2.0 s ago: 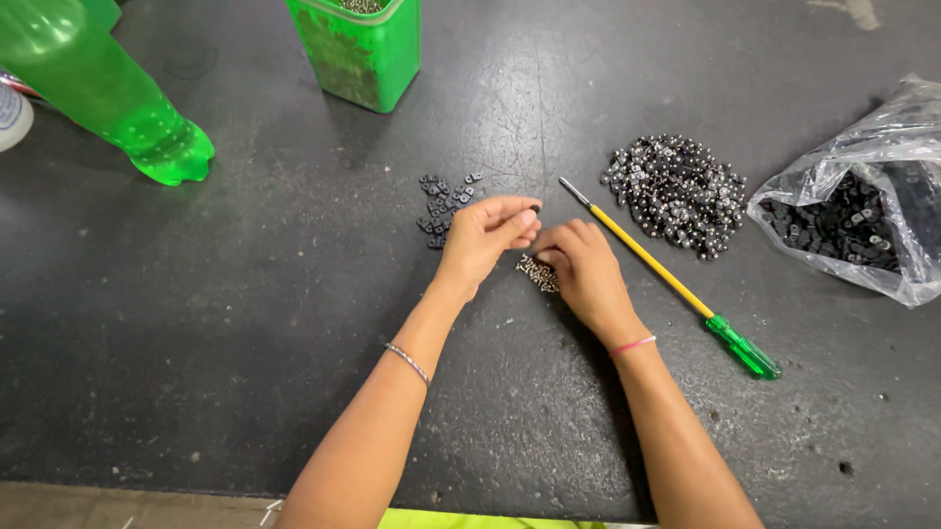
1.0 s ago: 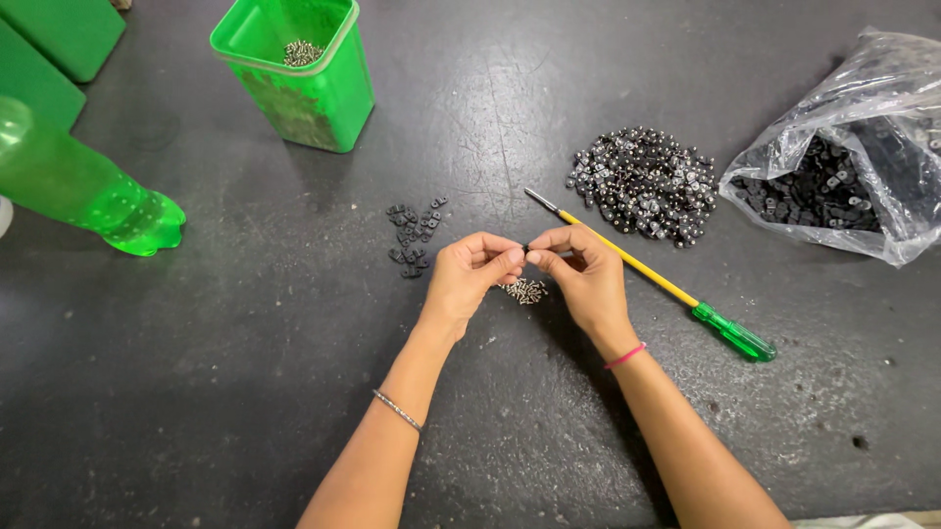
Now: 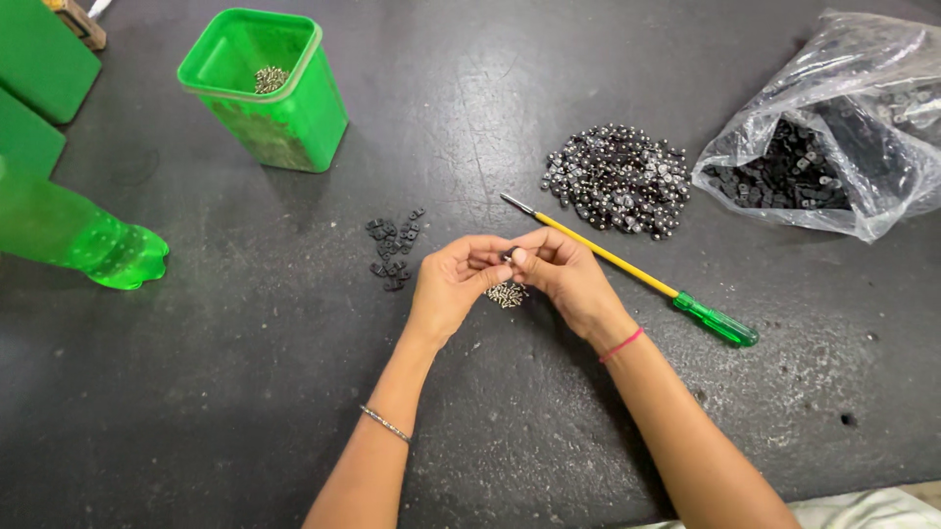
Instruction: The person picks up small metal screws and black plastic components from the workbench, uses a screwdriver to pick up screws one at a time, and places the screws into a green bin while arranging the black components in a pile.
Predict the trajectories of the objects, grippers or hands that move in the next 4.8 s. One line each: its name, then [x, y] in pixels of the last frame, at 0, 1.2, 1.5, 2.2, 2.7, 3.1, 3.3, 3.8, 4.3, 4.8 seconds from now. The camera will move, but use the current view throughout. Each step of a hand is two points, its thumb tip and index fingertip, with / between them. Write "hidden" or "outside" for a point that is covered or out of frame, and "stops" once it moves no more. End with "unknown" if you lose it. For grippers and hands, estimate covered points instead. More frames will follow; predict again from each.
yellow screwdriver with green handle: [629, 269] [593, 270] [594, 271] [601, 264] [603, 258] [603, 252] stops
small black plastic component: [509, 254] [448, 223] [447, 223] [451, 233] stops
small metal screw: [509, 262] [453, 221] [453, 223] hidden hidden hidden hidden hidden hidden hidden
left hand: [505, 270]/[506, 249] [440, 228]/[449, 218] [441, 228]/[450, 217] [452, 237]/[455, 225] stops
right hand: [521, 256]/[516, 250] [523, 254]/[528, 240] [525, 256]/[529, 240] [533, 249]/[538, 241] [535, 248]/[541, 241] [537, 242]/[544, 235] [541, 243]/[548, 237] [541, 246]/[549, 240] [542, 243]/[550, 238] [546, 237]/[553, 237]

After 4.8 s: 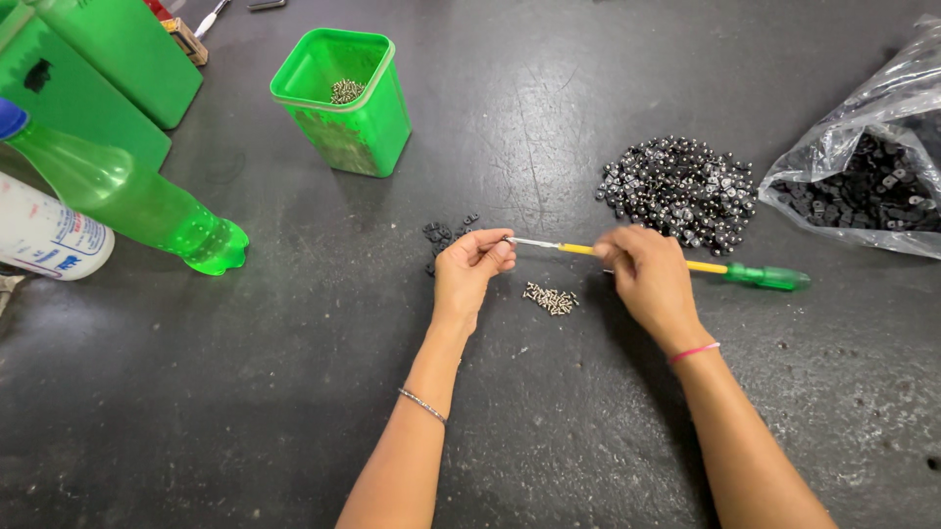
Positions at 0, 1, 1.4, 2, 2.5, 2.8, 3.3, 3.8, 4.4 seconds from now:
yellow screwdriver with green handle: [659, 260] [658, 261] [658, 259] [687, 274] stops
small black plastic component: [506, 240] [507, 239] [508, 239] [514, 241] [553, 275] hidden hidden hidden hidden
right hand: [597, 248]/[604, 249] [603, 247]/[602, 254] [591, 254]/[601, 249] [625, 238]/[618, 226] [566, 273]/[562, 266] [672, 212]/[680, 189] [644, 222]/[640, 212] [632, 232]/[625, 218] [613, 243]/[608, 232]

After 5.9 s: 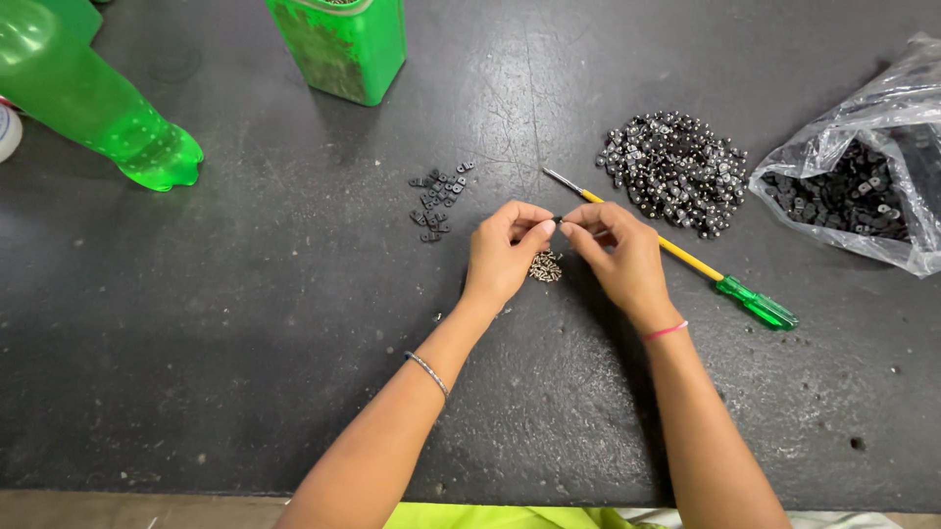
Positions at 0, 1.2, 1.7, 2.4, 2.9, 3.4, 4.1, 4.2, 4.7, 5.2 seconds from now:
small black plastic component: [557, 220] [557, 222] [537, 210] [525, 208] [530, 213] [552, 219] [557, 227] [557, 228] [555, 231] [530, 209]
small metal screw: hidden hidden hidden hidden [557, 230] [554, 225] [557, 233] [557, 233] [557, 237] [533, 212]
left hand: [549, 225]/[546, 220] [549, 232]/[551, 220] [530, 211]/[529, 205] [518, 208]/[528, 201] [525, 215]/[533, 208] [542, 221]/[544, 217] [548, 233]/[547, 228] [548, 234]/[546, 229] [548, 238]/[544, 234] [524, 214]/[534, 195]
right hand: [571, 230]/[574, 221] [566, 229]/[565, 221] [562, 263]/[560, 252] [574, 238]/[573, 232] [565, 236]/[570, 226] [562, 226]/[571, 220] [568, 231]/[563, 219] [568, 231]/[563, 219] [566, 233]/[562, 224] [613, 222]/[621, 209]

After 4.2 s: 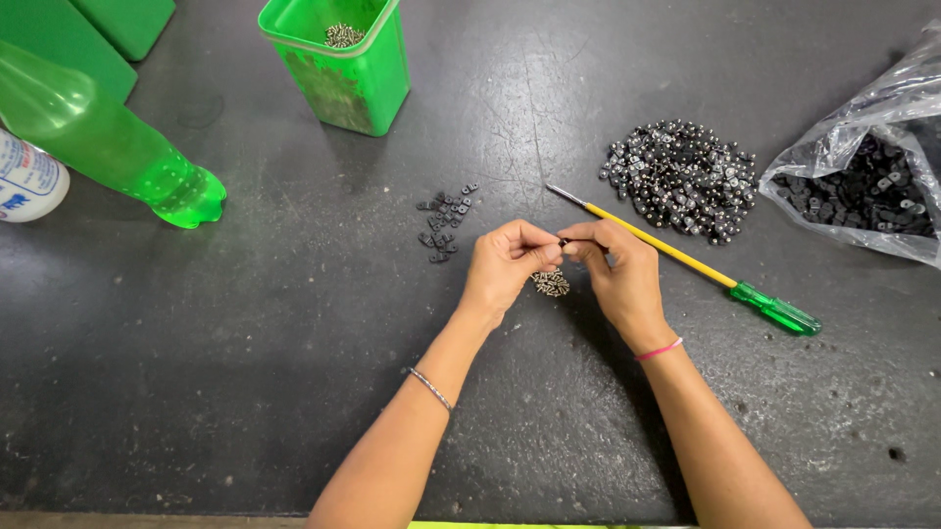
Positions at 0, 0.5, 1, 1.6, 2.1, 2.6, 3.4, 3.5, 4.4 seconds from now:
yellow screwdriver with green handle: [684, 259] [684, 259] [681, 257] [656, 254] [656, 257] [656, 256] [660, 255] [659, 254] [663, 244]
small black plastic component: [563, 241] [562, 245] [535, 224] [500, 200] [504, 202] [503, 208] [505, 213] [505, 211] [512, 215]
small metal screw: [563, 247] [563, 251] [538, 227] hidden hidden hidden hidden hidden hidden
left hand: [555, 248]/[553, 243] [555, 252]/[551, 248] [530, 230]/[538, 211] [496, 206]/[504, 193] [499, 208]/[506, 195] [503, 215]/[506, 202] [506, 221]/[508, 207] [506, 220]/[508, 205] [513, 223]/[515, 209]
right hand: [574, 244]/[568, 232] [573, 246]/[568, 237] [620, 232]/[628, 219] [587, 235]/[592, 223] [584, 241]/[589, 225] [585, 245]/[592, 230] [587, 244]/[599, 232] [589, 244]/[603, 232] [596, 238]/[608, 227]

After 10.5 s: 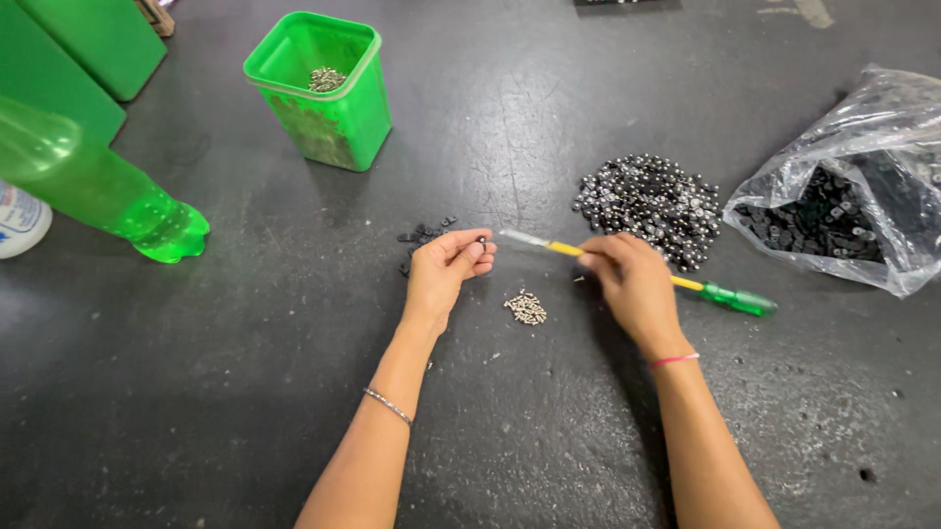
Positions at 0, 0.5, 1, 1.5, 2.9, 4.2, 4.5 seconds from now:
small black plastic component: [482, 241] [525, 271] hidden hidden hidden hidden hidden
left hand: [479, 245]/[487, 234] [512, 271]/[517, 243] [498, 259]/[495, 230] [386, 221]/[384, 213] [446, 234]/[443, 231] [528, 271]/[527, 265] [528, 272]/[528, 264]
right hand: [586, 261]/[587, 253] [548, 276]/[545, 258] [589, 254]/[591, 244] [615, 237]/[614, 226] [551, 292]/[544, 280] [543, 275]/[550, 267] [546, 274]/[551, 260]

